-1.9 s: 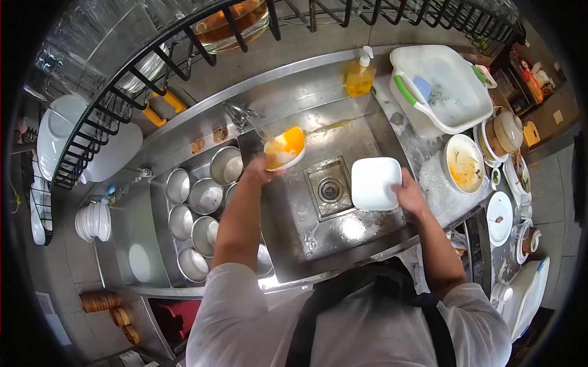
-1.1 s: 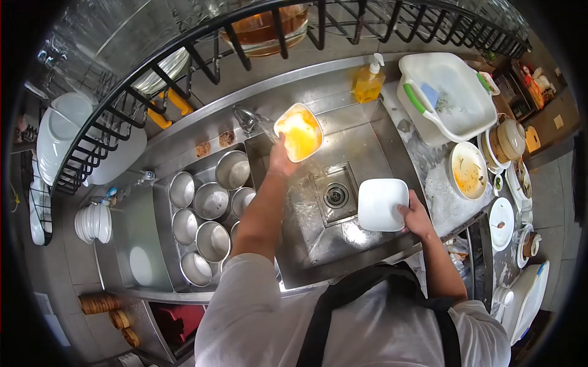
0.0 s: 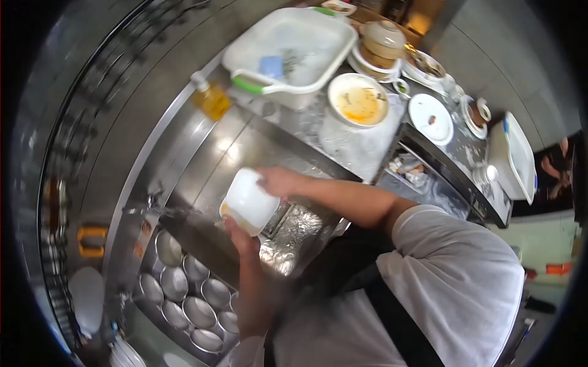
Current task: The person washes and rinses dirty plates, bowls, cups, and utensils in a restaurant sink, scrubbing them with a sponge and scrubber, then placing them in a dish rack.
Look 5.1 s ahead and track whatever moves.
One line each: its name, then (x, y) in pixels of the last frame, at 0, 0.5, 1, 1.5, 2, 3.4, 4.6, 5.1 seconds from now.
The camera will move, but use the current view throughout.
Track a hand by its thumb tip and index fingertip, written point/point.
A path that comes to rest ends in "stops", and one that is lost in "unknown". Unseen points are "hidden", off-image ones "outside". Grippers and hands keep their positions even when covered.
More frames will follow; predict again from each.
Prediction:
square white bowl: (251, 197) (299, 192) (309, 191) (319, 190) stops
round white bowl with orange stain: (358, 100) (340, 104) (278, 191) (264, 248) hidden (262, 249) stops
round white plate: (431, 119) (431, 119) (431, 119) (431, 119) (431, 119) (221, 213) hidden (214, 211)
beige clay pot lid: (383, 39) (383, 39) (383, 39) (383, 39) (383, 39) (383, 39) (523, 125) (520, 123)
light bamboo steamer: (379, 52) (379, 52) (379, 52) (379, 52) (379, 52) (379, 52) (389, 42) (389, 30)
left hand: (228, 213)/(231, 204) (298, 214)/(289, 204) (244, 232)/(240, 232) (244, 245)/(244, 245) (375, 129)/(372, 121) (234, 215)/(229, 213) (374, 34)/(370, 35) (368, 29)/(364, 32)
right hand: (259, 182)/(260, 177) (366, 121)/(364, 115) (301, 180)/(292, 169) (289, 207)/(290, 207) (417, 118)/(418, 112) (381, 162)/(376, 161) (528, 122)/(531, 129) (470, 77)/(473, 68)

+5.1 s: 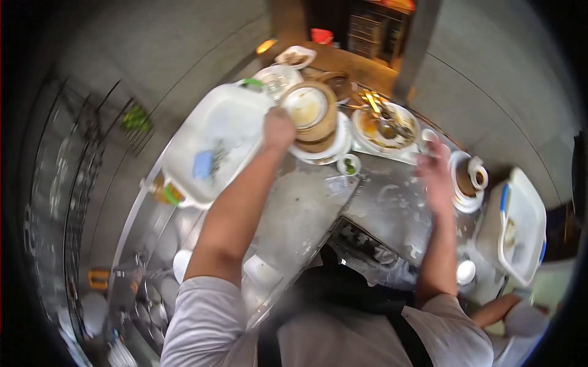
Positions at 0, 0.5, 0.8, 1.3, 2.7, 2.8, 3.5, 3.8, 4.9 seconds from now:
light bamboo steamer: (308, 109) (178, 267) (166, 294) (140, 314) outside stops
small white dish: (304, 106) (201, 242) (171, 257) (145, 271) (137, 273) (145, 262) (451, 218) (511, 239) hidden
darker bamboo steamer: (315, 138) (315, 138) (315, 138) (315, 138) (315, 138) (315, 138) (315, 138) (314, 129) (161, 304)
small white dish with yellow stain: hidden (310, 122) (310, 122) (310, 122) (310, 122) (310, 122) (310, 122) (313, 124) (200, 282)
left hand: (285, 112)/(286, 114) (185, 273)/(176, 257) (185, 299)/(169, 291) (157, 318)/(148, 314) (132, 271)/(136, 263) (138, 268)/(140, 258) (259, 214)/(259, 214) (301, 130)/(297, 135) (187, 312)/(174, 308)
right hand: (432, 161)/(444, 139) (205, 239)/(202, 237) (180, 265)/(172, 272) (142, 275)/(137, 257) (152, 292)/(144, 284) (153, 287)/(150, 280) (455, 232)/(469, 226) (516, 237)/(522, 233) (188, 272)/(185, 271)

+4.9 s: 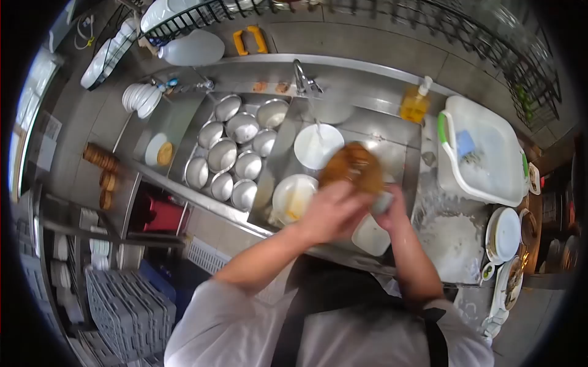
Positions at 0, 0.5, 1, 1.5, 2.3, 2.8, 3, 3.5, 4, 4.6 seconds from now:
darker bamboo steamer: (352, 172) (185, 128) (171, 126) stops
small white dish with yellow stain: (379, 198) (308, 107) (309, 103) (313, 106) outside hidden hidden hidden hidden hidden
smooth white plate: (505, 234) (505, 234) (505, 234) (505, 234) (505, 234) (506, 236) (505, 234) (417, 231) (376, 186) (384, 185)
tan clay bowl: hidden hidden hidden hidden hidden hidden (496, 234) (496, 234) (498, 236) (369, 189)
left hand: (361, 213)/(367, 198) (203, 134)/(202, 128) (271, 96)/(286, 104) (308, 94)/(323, 98) (416, 198)/(411, 199) (500, 226)/(495, 226) (499, 225)/(497, 223) (393, 227)/(393, 218) (361, 183)/(359, 179) (335, 173)/(349, 181)
right hand: (390, 183)/(375, 171) (301, 117)/(317, 100) (294, 110)/(310, 95) (312, 117)/(314, 119) outside (483, 364)/(489, 363) (498, 284)/(498, 280) (440, 250)/(451, 236) (501, 249)/(498, 249) (388, 198)/(393, 174)

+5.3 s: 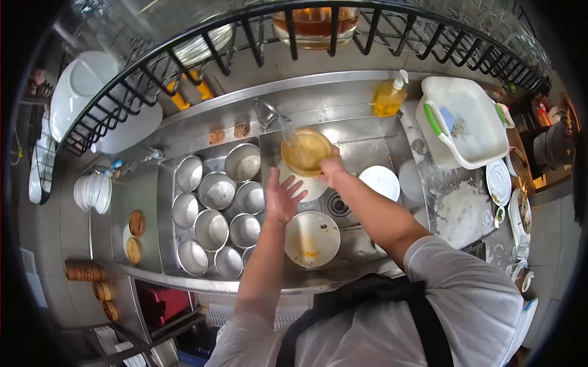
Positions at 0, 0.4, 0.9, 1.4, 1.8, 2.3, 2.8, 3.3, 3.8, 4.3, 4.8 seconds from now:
tan clay bowl: (307, 151) (314, 163) (522, 302) (507, 341) stops
ridged white plate: (498, 182) (498, 182) (498, 182) (496, 179) (488, 197) (451, 210) (383, 210) (385, 182) (379, 189) stops
white plate with food residue: (481, 184) (481, 184) (481, 184) (480, 186) (470, 201) (442, 212) (377, 217) (324, 207) (310, 194) (325, 160) (321, 157)
left hand: (273, 170)/(281, 171) (306, 164)/(318, 159) (460, 203)/(461, 200) (487, 183)/(480, 178) (473, 197)/(470, 189) (436, 219)/(433, 208) (361, 223)/(358, 209) (308, 218)/(308, 210) (292, 201)/(293, 193) (296, 162)/(308, 159) (293, 155)/(305, 153)
right hand: (317, 163)/(318, 147) (344, 157)/(325, 147) (519, 318)/(527, 320) (513, 339)/(515, 343) (487, 204)/(489, 190) (466, 244)/(469, 239) (417, 226)/(425, 208) (399, 188)/(402, 179) (379, 203)/(386, 208) (318, 179)/(315, 159) (333, 188)/(343, 183)

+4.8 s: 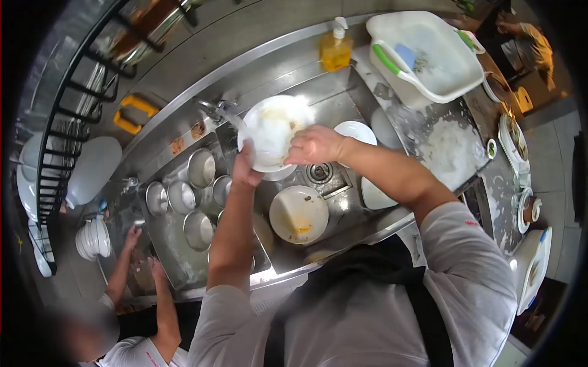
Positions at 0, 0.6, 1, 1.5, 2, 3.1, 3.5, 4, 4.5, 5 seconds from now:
white plate with food residue: (277, 133) (278, 153) (271, 151) stops
large white bowl with brown sauce: (513, 140) (513, 140) (513, 140) (515, 137) (515, 140) (449, 142) stops
deep white plate: hidden hidden (511, 143) (507, 142) (505, 145) (454, 153) (427, 157) stops
bunch of gold and steel serving spoons: (514, 131) (514, 131) (514, 131) (516, 131) (517, 132) (462, 136) (448, 137) (450, 136) (459, 129) (297, 151)
small clear glass: hidden hidden hidden hidden hidden (440, 155) (454, 138) (502, 184) (506, 177) (506, 177)
small white sauce cup: hidden hidden hidden (518, 130) (517, 129) (441, 143) stops
left hand: (248, 140)/(261, 133) (259, 165)/(266, 160) (271, 159)/(276, 167) (363, 163)/(354, 154) (496, 141)/(486, 132) (443, 159)/(455, 125) (434, 153)/(434, 127) (442, 149)/(439, 130) (463, 162)/(454, 142) (287, 179)/(283, 172)
right hand: (294, 162)/(303, 154) (449, 241)/(448, 246) (471, 220)/(469, 218) (517, 154)/(512, 151) (517, 162)/(514, 155) (459, 166)/(459, 165) (464, 151)/(461, 151) (511, 187)/(511, 188) (484, 171)/(480, 163) (287, 159)/(289, 166)

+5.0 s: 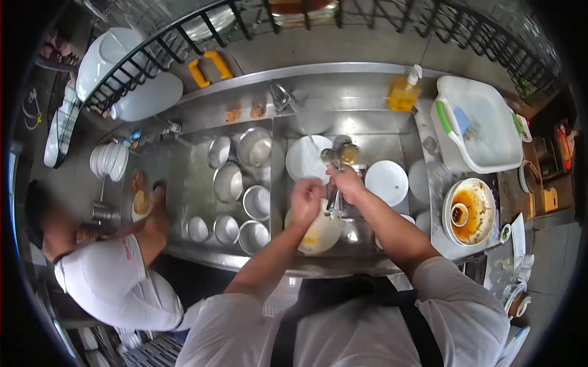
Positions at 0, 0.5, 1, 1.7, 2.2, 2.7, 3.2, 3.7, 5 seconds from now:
large white bowl with brown sauce: (470, 211) (470, 211) (470, 211) (470, 211) (470, 211) (470, 211) (470, 211) (471, 213) (330, 150)
bunch of gold and steel serving spoons: (338, 167) (312, 154) (310, 143) (484, 134) (478, 132) stops
small white sauce cup: (459, 215) (459, 215) (459, 215) (459, 215) (439, 186) (320, 137) (358, 158) (503, 363) hidden
left hand: (322, 186)/(321, 178) (311, 136)/(312, 131) (303, 118)/(317, 125) (408, 175)/(404, 172) (419, 174)/(428, 184) (310, 122)/(325, 127) (352, 158)/(350, 157) (460, 187)/(455, 178) (309, 152)/(316, 153)
right hand: (329, 169)/(328, 176) (312, 163)/(315, 164) (311, 158)/(313, 152) (497, 168)/(496, 171) (446, 187)/(445, 182) (327, 159)/(325, 140) (359, 166)/(360, 160) (504, 360)/(507, 361) (353, 157)/(361, 136)

